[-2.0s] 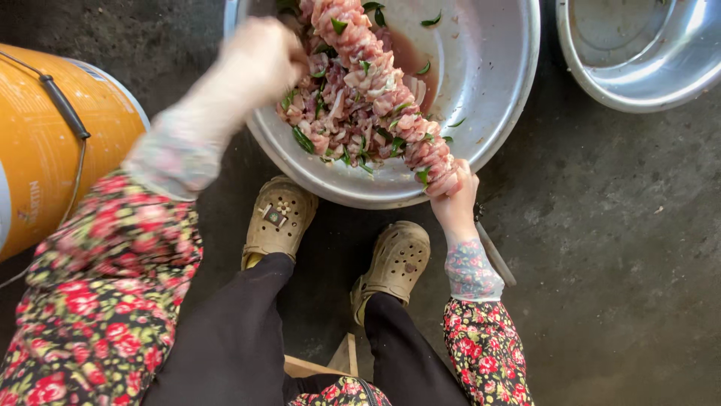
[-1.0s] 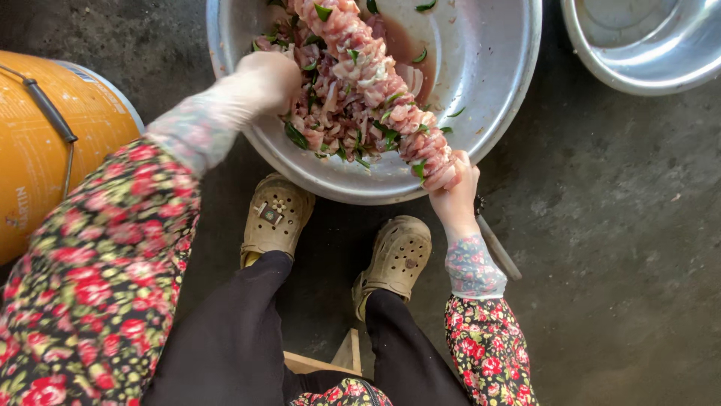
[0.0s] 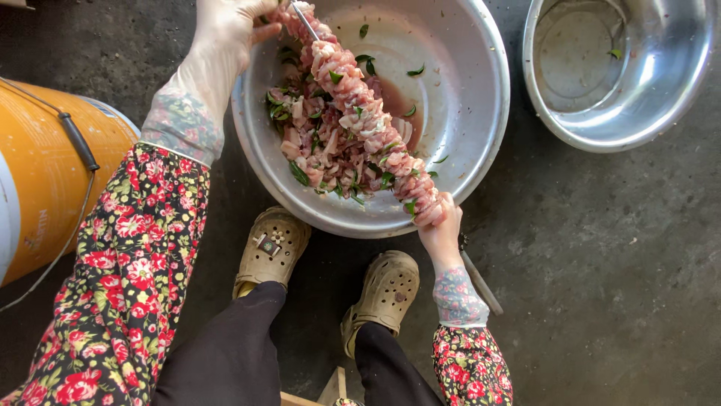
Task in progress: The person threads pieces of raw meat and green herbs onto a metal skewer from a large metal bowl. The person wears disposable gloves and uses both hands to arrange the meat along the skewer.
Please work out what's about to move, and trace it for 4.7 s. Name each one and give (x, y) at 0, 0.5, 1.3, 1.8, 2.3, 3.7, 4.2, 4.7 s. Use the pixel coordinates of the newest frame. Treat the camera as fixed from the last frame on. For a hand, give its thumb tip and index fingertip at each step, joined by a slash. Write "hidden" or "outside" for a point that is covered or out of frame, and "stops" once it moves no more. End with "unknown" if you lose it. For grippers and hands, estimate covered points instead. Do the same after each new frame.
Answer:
raw meat piece with leaf: (274, 14) (290, 17) hidden hidden hidden hidden hidden hidden
raw meat piece: hidden hidden hidden (284, 23) (300, 27) hidden hidden hidden
raw meat piece with leaf: hidden hidden hidden hidden hidden (309, 115) (304, 98) (285, 14)
left hand: (278, 4)/outside (294, 18)/(296, 7) (294, 144)/(294, 137) (282, 22)/(287, 19) outside/(281, 8) (304, 144)/(314, 138) (301, 94)/(305, 96) (288, 14)/(289, 7)

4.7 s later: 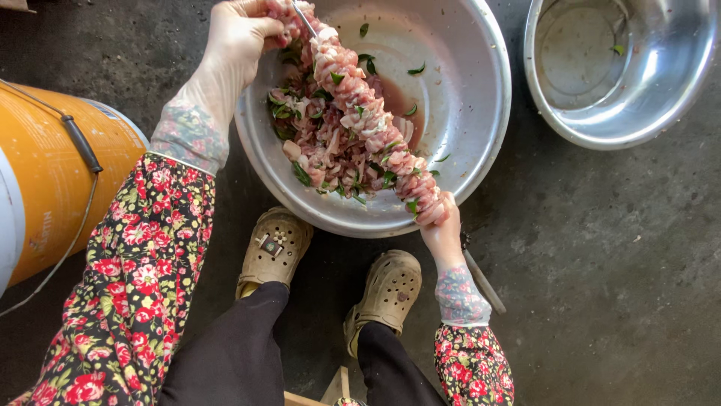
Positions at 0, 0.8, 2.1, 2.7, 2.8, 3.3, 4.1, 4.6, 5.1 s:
metal skewer loaded with meat and herbs: (368, 120) (368, 120) (366, 121) (367, 120) (368, 120) (369, 120) (374, 135) stops
raw meat piece with leaf: (284, 23) outside (303, 39) (312, 38) (315, 36) (315, 35) hidden hidden hidden
left hand: (287, 22)/(288, 16) (289, 4)/outside (310, 39)/(305, 24) (281, 12)/(283, 16) (283, 10)/(286, 16) (295, 12)/(297, 22) (322, 167)/(329, 160) (303, 168)/(310, 158) (322, 133)/(325, 129)

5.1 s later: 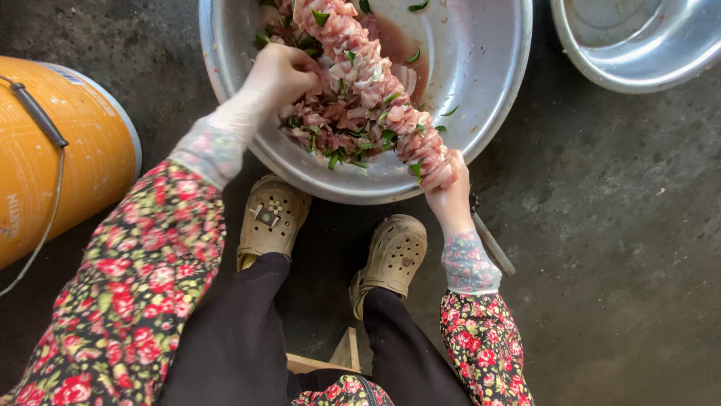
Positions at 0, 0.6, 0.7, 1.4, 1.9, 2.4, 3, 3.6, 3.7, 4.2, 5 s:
metal skewer loaded with meat and herbs: (373, 81) (366, 72) (368, 72) (366, 67) (365, 68) (374, 86) (363, 88) (364, 75) stops
raw meat piece: (317, 79) (286, 32) (284, 15) outside outside hidden hidden hidden hidden hidden hidden
fatty raw meat piece: hidden hidden hidden hidden hidden hidden (296, 75) (277, 13) (281, 13) outside outside
left hand: (312, 81)/(315, 76) (290, 35)/(293, 24) (273, 10)/(280, 1) outside outside (296, 75)/(307, 69) (293, 70)/(298, 65) outside/(269, 0) outside/(273, 4) outside outside

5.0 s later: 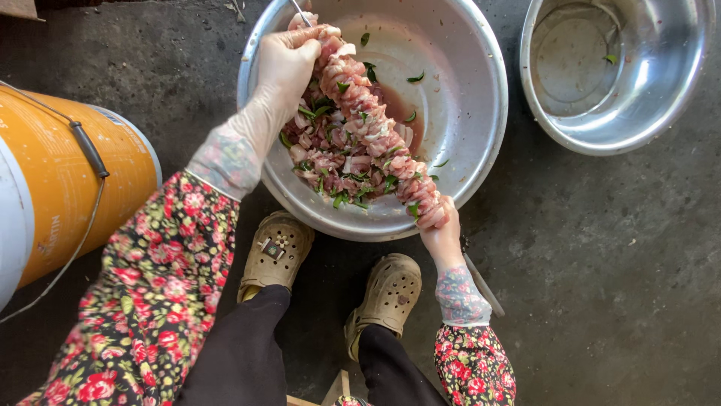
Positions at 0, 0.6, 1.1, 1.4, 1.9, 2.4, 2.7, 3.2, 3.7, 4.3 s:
metal skewer loaded with meat and herbs: (370, 123) (374, 133) (375, 142) (369, 139) (374, 141) (376, 140) (373, 139) (372, 139) (370, 136) (375, 125)
raw meat piece with leaf: hidden hidden hidden hidden hidden hidden hidden hidden (304, 115) (299, 32)
left hand: (316, 42)/(330, 30) (315, 66)/(329, 75) (322, 170)/(336, 161) (294, 153)/(304, 129) (303, 173)/(301, 173) (320, 150)/(312, 148) (319, 144)/(321, 142) (323, 175)/(328, 173) (303, 98)/(307, 87) (302, 14)/(296, 12)

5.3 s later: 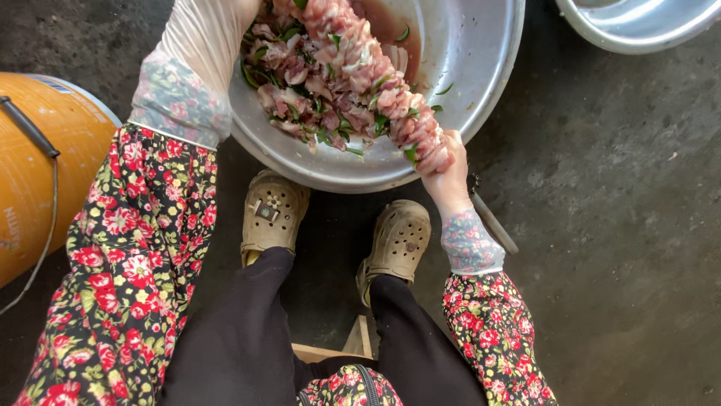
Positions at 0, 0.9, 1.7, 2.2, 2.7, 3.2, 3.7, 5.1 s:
metal skewer loaded with meat and herbs: (363, 64) (357, 65) (361, 46) (368, 56) (366, 58) (370, 58) (366, 55) (362, 41)
raw meat piece with leaf: hidden hidden hidden hidden hidden (299, 86) (280, 37) outside
left hand: outside (328, 102)/(328, 97) unknown

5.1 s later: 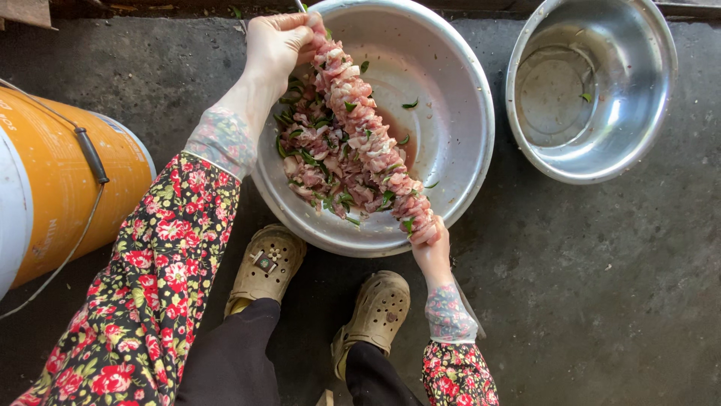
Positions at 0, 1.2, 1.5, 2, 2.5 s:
raw meat piece with leaf: (314, 30) (328, 48) hidden hidden hidden
left hand: (311, 29)/(322, 26) (326, 48)/(327, 47) (342, 73)/(348, 86) (330, 72)/(336, 88) (344, 63)/(344, 80)

